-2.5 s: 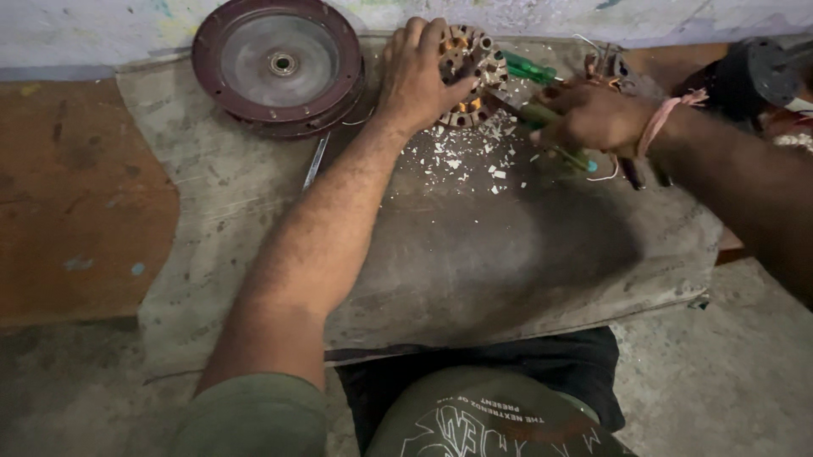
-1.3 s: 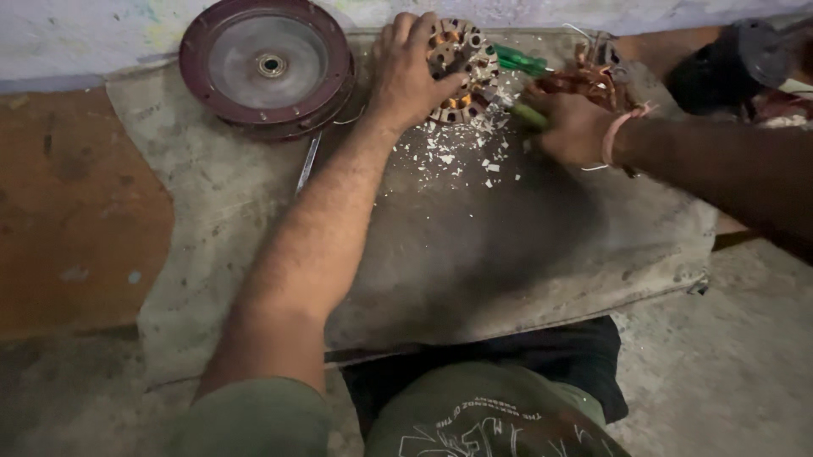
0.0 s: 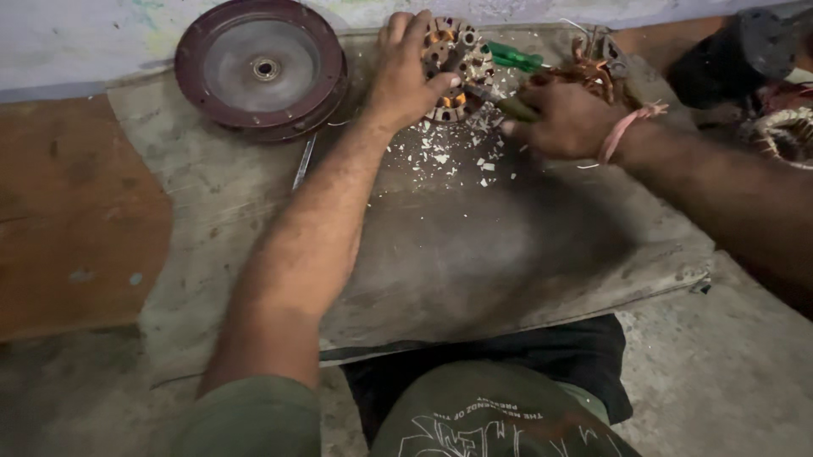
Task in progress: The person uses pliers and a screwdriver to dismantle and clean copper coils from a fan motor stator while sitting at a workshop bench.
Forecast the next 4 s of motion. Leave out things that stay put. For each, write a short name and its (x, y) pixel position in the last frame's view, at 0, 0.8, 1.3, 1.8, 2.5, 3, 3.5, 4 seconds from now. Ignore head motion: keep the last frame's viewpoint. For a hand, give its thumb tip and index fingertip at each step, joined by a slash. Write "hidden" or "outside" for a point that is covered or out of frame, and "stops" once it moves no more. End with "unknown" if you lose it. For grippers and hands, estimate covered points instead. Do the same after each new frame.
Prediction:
right hand: (509, 133)/(511, 116) (517, 141)/(528, 98) (501, 125)/(516, 119) (528, 124)/(535, 101) (493, 140)/(512, 115) (520, 131)/(528, 110) (510, 102)/(509, 131) (517, 146)/(518, 139)

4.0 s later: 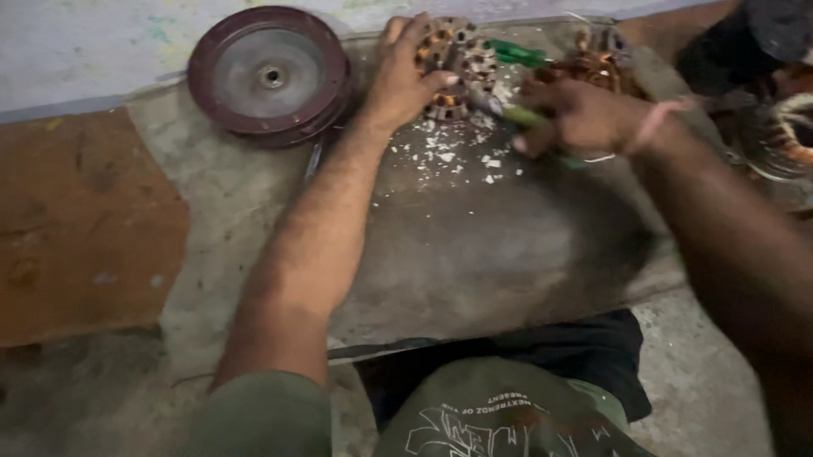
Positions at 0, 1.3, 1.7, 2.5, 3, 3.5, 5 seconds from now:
green-handled cutting pliers: (518, 116) (511, 156) (511, 156) (511, 156) (511, 156) (511, 156) (542, 127)
right hand: (516, 143)/(519, 136) (488, 73)/(493, 76) (478, 76)/(467, 67) (479, 69)/(488, 65) (503, 75)/(489, 54) (492, 77)/(471, 69) (548, 148)/(566, 141)

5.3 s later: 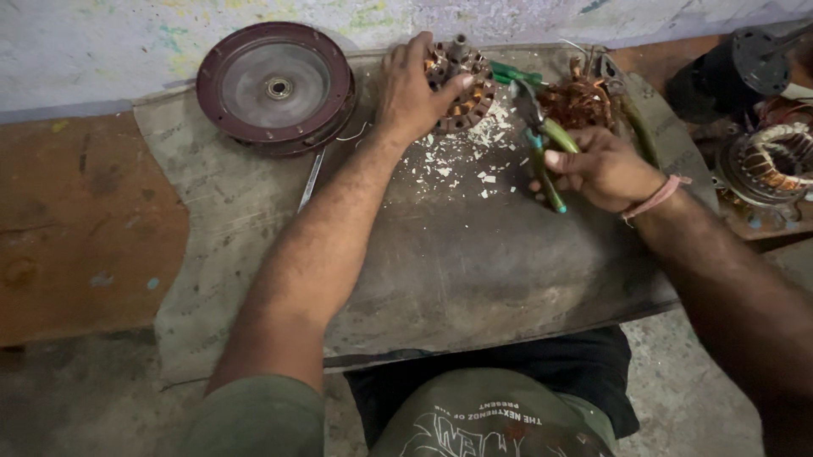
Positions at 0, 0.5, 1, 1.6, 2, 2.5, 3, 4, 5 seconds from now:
green-handled cutting pliers: (545, 133) (537, 133) (526, 133) (517, 129) (519, 129) (522, 131) (519, 127) stops
left hand: (468, 80)/(426, 30) (452, 87)/(426, 20) (454, 94)/(438, 34) (452, 95)/(438, 36) (452, 97)/(440, 38) (454, 95)/(442, 36) (454, 97)/(442, 42) stops
right hand: (550, 154)/(553, 167) (535, 162)/(554, 165) (519, 153)/(537, 135) (508, 151)/(518, 124) (511, 161)/(531, 148) (519, 161)/(535, 136) (522, 139)/(532, 150) (510, 156)/(520, 118) (514, 143)/(529, 132)

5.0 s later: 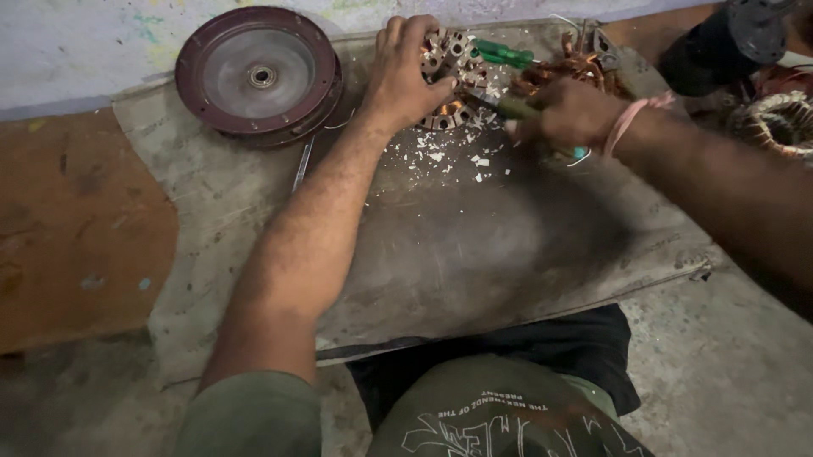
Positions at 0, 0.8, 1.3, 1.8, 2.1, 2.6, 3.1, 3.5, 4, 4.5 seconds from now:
right hand: (508, 128)/(523, 116) (497, 134)/(519, 117) (514, 148)/(523, 91) (521, 138)/(527, 95) (530, 137)/(534, 125) (500, 142)/(509, 123) (507, 147)/(501, 116) (521, 142)/(523, 115) (524, 150)/(538, 132) (539, 139)/(521, 110)

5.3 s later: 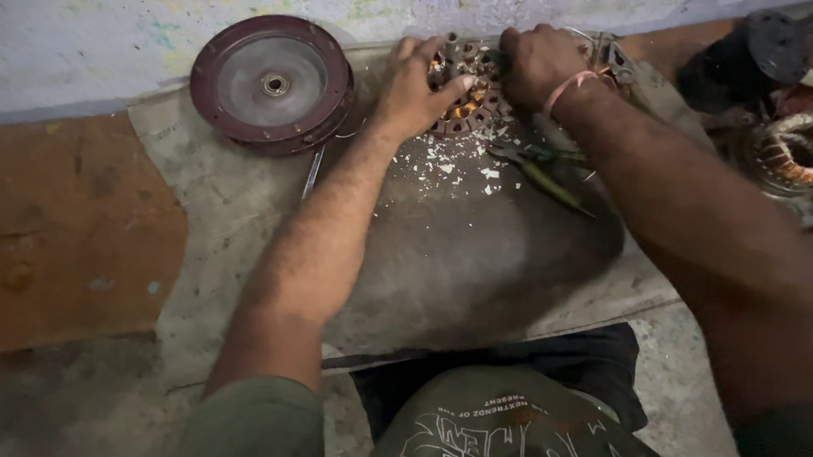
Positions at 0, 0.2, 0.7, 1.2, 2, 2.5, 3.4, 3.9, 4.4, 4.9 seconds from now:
green-handled screwdriver: (502, 61) (518, 15) (617, 83) (546, 127) (545, 125) (541, 126) hidden hidden hidden hidden
right hand: (511, 71)/(512, 54) (537, 27)/(532, 21) (632, 77)/(677, 57) (549, 141)/(557, 121) (527, 131)/(541, 114) (533, 133)/(537, 114) (494, 109)/(479, 91) (490, 112)/(477, 96) (488, 110)/(472, 100) (490, 107)/(477, 94)

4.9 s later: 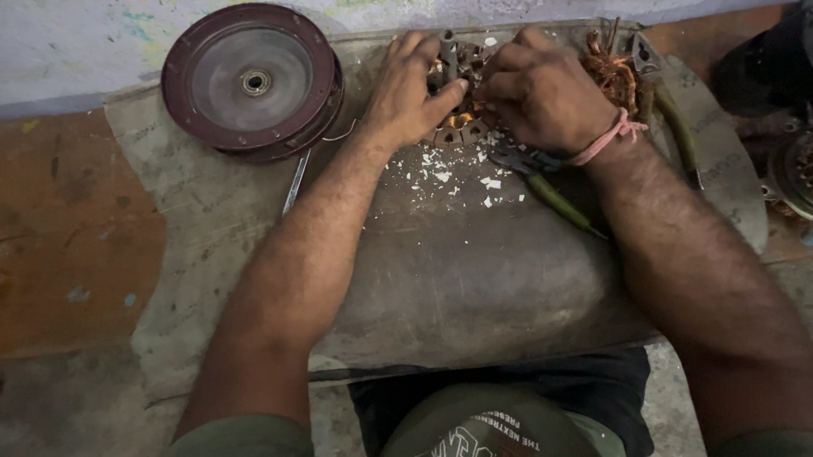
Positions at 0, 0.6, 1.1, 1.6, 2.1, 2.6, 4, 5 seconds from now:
green-handled cutting pliers: (536, 175) (536, 175) (536, 175) (536, 175) (536, 175) (536, 175) (547, 167) (533, 135)
left hand: (460, 88)/(439, 41) (456, 90)/(438, 49) (462, 87)/(441, 31) (460, 89)/(437, 38) (460, 89)/(438, 36) (461, 89)/(440, 61) (457, 104)/(424, 5) (471, 160)/(464, 38)
right hand: (495, 111)/(481, 97) (487, 105)/(486, 94) (493, 88)/(496, 77) (483, 142)/(493, 101) (469, 142)/(482, 110) (488, 142)/(479, 105) (554, 195)/(567, 177) (532, 165)/(561, 147)

